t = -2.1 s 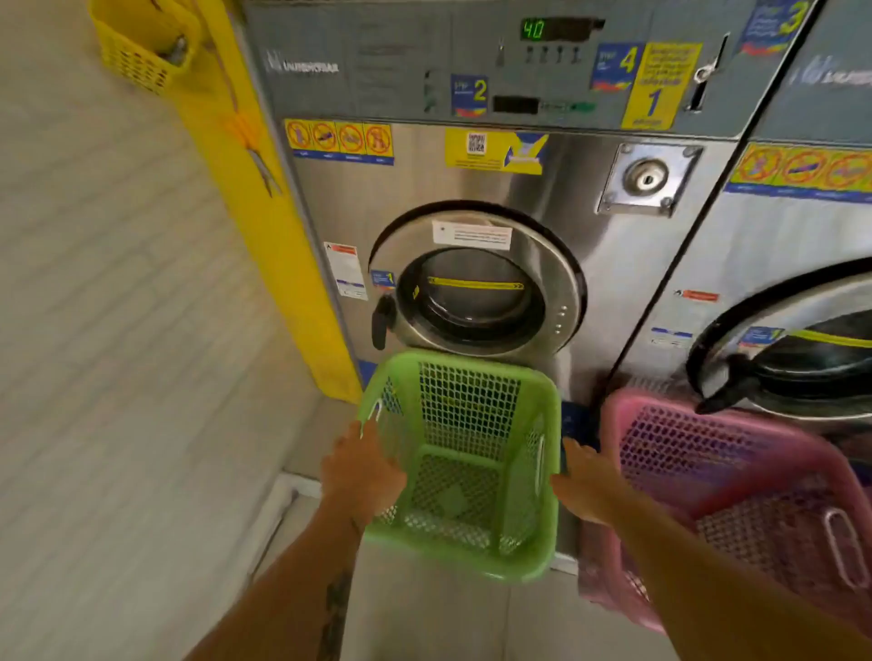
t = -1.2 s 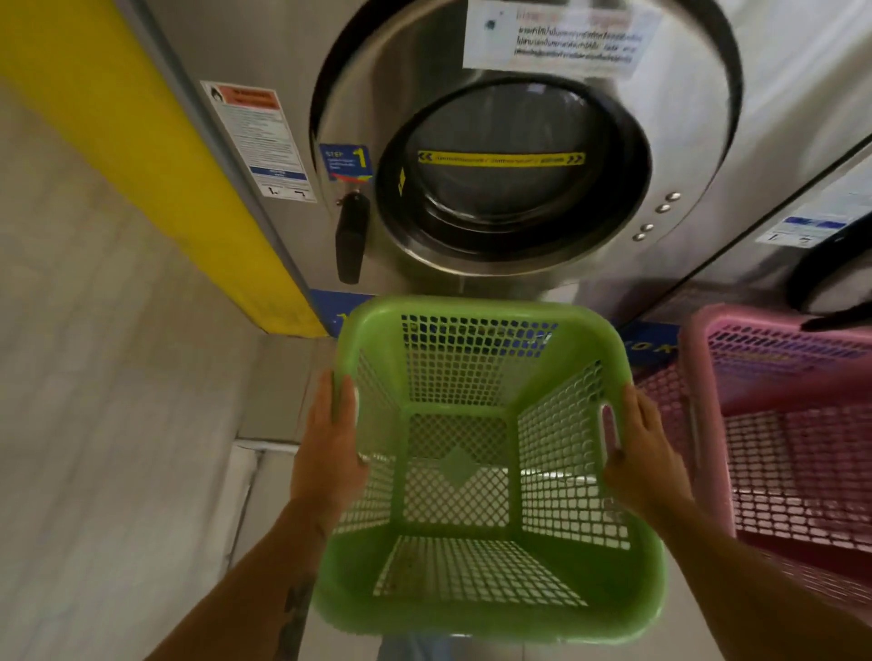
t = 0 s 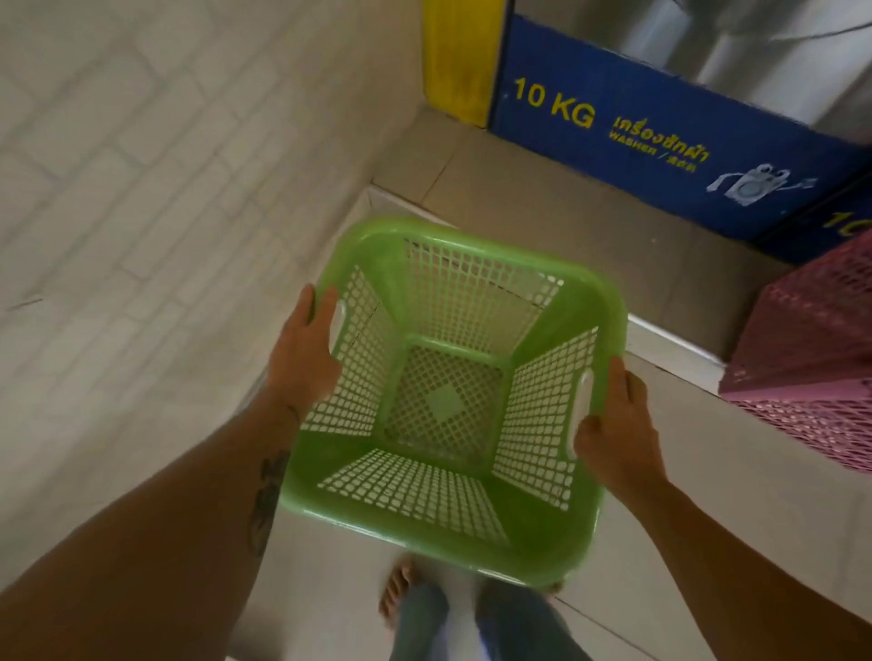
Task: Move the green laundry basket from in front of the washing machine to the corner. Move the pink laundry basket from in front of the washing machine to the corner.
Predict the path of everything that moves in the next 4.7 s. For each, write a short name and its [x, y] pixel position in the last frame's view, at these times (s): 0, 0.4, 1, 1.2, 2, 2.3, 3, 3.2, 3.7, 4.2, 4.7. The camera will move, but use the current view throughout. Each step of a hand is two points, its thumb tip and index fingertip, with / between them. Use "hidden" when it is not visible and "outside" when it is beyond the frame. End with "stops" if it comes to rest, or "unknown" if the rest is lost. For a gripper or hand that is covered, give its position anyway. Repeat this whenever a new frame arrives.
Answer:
green laundry basket: [452, 398] [410, 378] stops
pink laundry basket: [811, 354] [811, 354] [811, 354] [811, 354] outside outside outside outside [778, 536] outside outside
left hand: [323, 367]/[329, 292] [371, 344]/[383, 296] unknown
right hand: [588, 430]/[605, 359] [690, 418]/[718, 359] unknown

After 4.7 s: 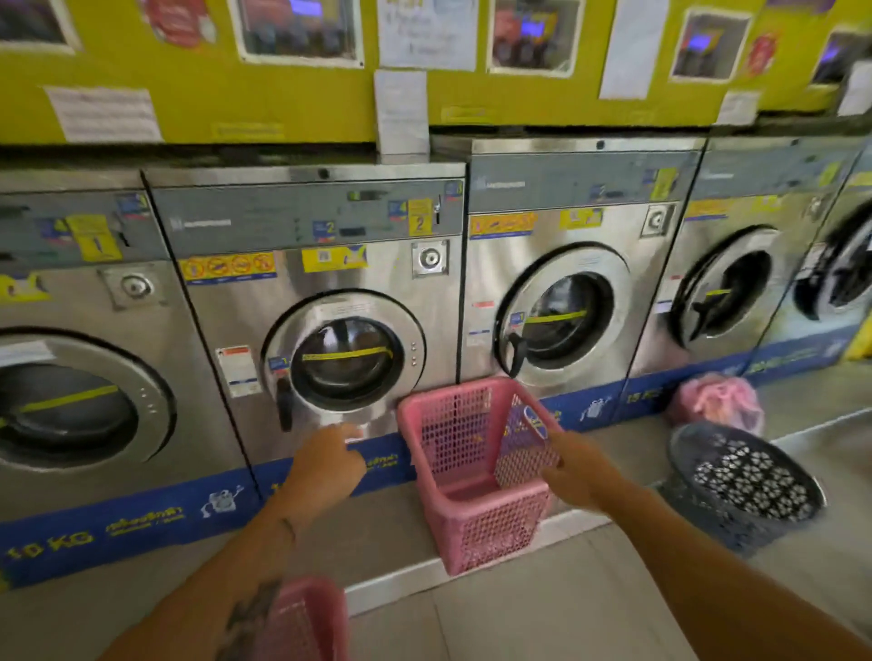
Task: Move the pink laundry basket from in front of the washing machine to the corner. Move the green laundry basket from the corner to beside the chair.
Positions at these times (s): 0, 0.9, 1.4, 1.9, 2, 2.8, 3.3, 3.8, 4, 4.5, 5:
pink laundry basket: [480, 470] [480, 470] [486, 475] [489, 489] [494, 507] [517, 628] [521, 639] [530, 654] [530, 654] [530, 654] hidden
left hand: [348, 457]/[361, 436] [448, 419]/[444, 404] [438, 451]/[417, 423] [432, 482]/[418, 441] [431, 494]/[416, 455] [436, 641]/[412, 592] outside/[446, 640] outside outside outside outside
right hand: [542, 473]/[536, 440] [572, 393]/[571, 365] [546, 420]/[531, 396] [549, 437]/[534, 404] [551, 445]/[537, 414] [572, 586]/[557, 537] [593, 623]/[569, 583] [517, 599]/[494, 596] [411, 632]/[387, 578] outside outside

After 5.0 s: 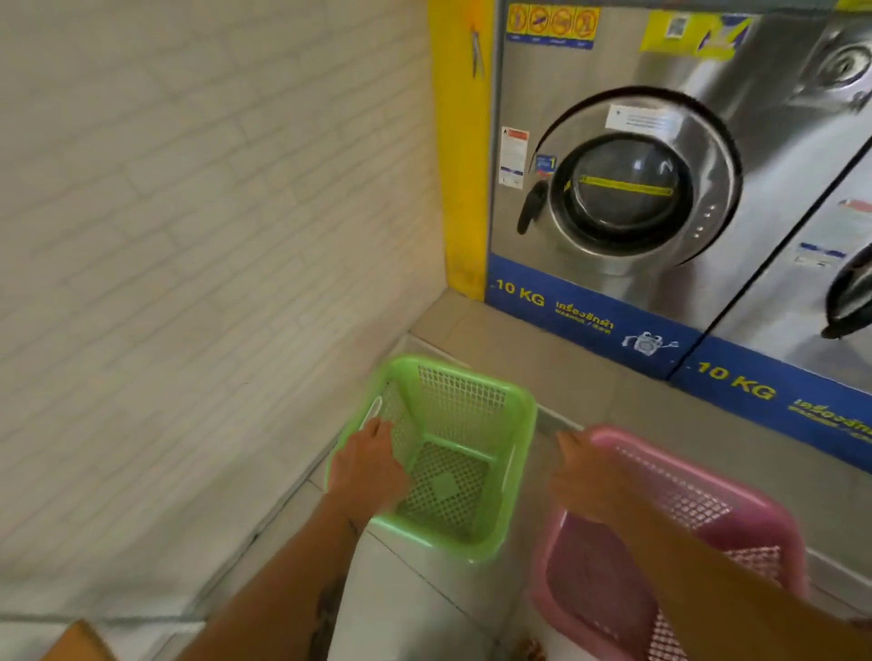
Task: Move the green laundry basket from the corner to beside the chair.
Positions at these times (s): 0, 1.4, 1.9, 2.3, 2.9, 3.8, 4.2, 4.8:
green laundry basket: [439, 457] [404, 438] [364, 619] outside hidden hidden hidden hidden
left hand: [392, 460]/[389, 423] [307, 424]/[307, 371] outside/[112, 628] unknown
right hand: [557, 471]/[560, 446] [498, 396]/[500, 347] [450, 460]/[424, 387] outside unknown

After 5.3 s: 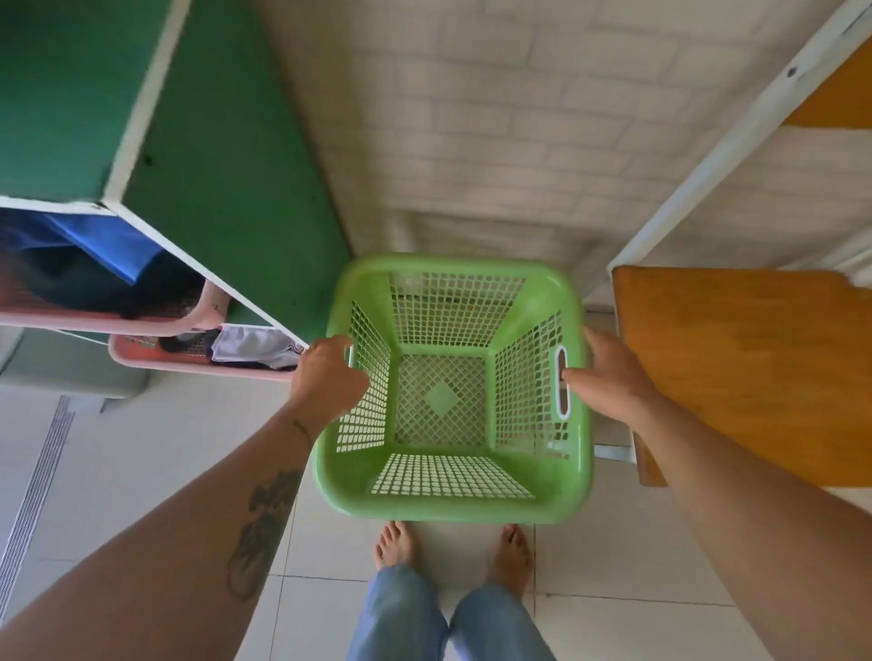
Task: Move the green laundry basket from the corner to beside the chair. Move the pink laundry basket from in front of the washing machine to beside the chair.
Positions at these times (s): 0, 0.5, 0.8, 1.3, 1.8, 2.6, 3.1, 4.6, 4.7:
green laundry basket: [454, 390] [494, 400] stops
left hand: [345, 383]/[357, 337] [692, 352]/[690, 272] outside unknown
right hand: [577, 379]/[570, 338] outside unknown

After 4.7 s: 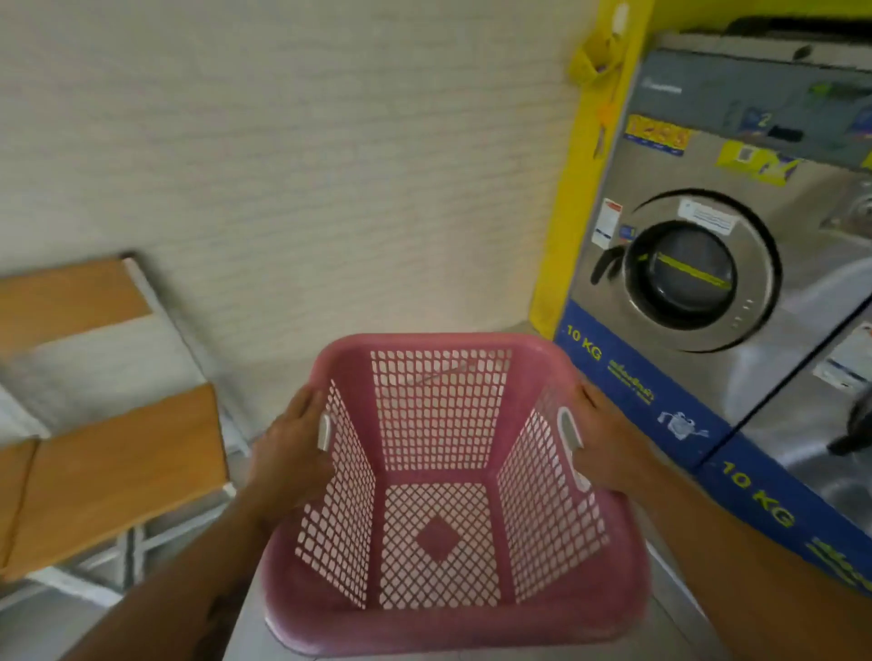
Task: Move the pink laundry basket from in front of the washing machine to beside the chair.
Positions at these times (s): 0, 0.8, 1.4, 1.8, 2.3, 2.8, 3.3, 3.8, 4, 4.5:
pink laundry basket: [450, 493] outside outside outside outside outside outside outside outside hidden
left hand: [326, 455]/[329, 384] outside outside outside outside outside outside outside outside outside
right hand: [581, 452]/[573, 381] outside outside outside outside outside outside outside outside outside

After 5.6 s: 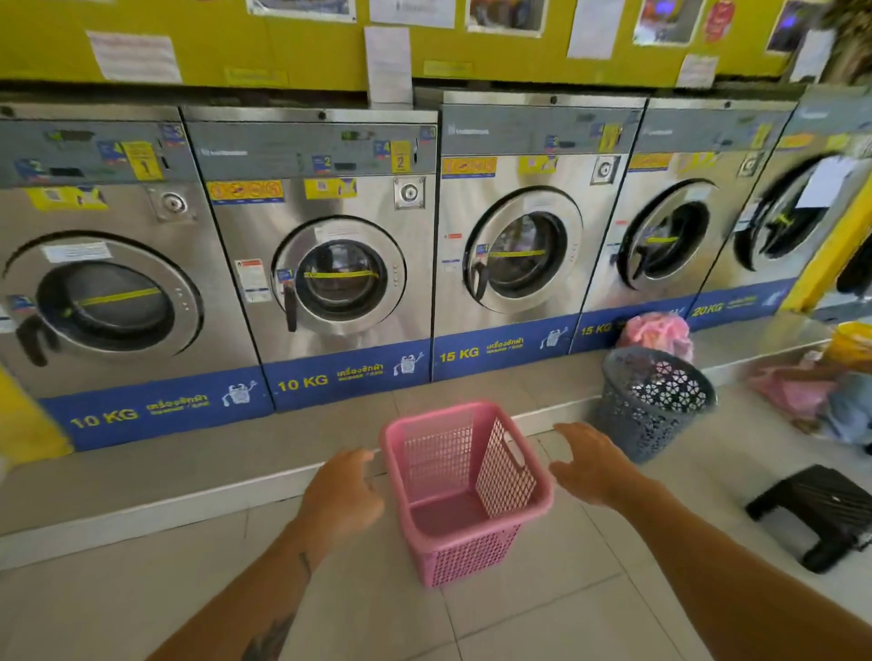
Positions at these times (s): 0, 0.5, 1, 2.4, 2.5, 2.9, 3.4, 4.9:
pink laundry basket: [463, 491] [463, 491] [467, 489] [343, 606] outside hidden hidden hidden
left hand: [369, 489]/[373, 457] [415, 421]/[408, 412] [416, 479]/[390, 446] outside outside unknown
right hand: [552, 463]/[558, 423] [523, 407]/[526, 386] [507, 453]/[501, 421] [388, 454]/[344, 400] [352, 514]/[291, 455] unknown

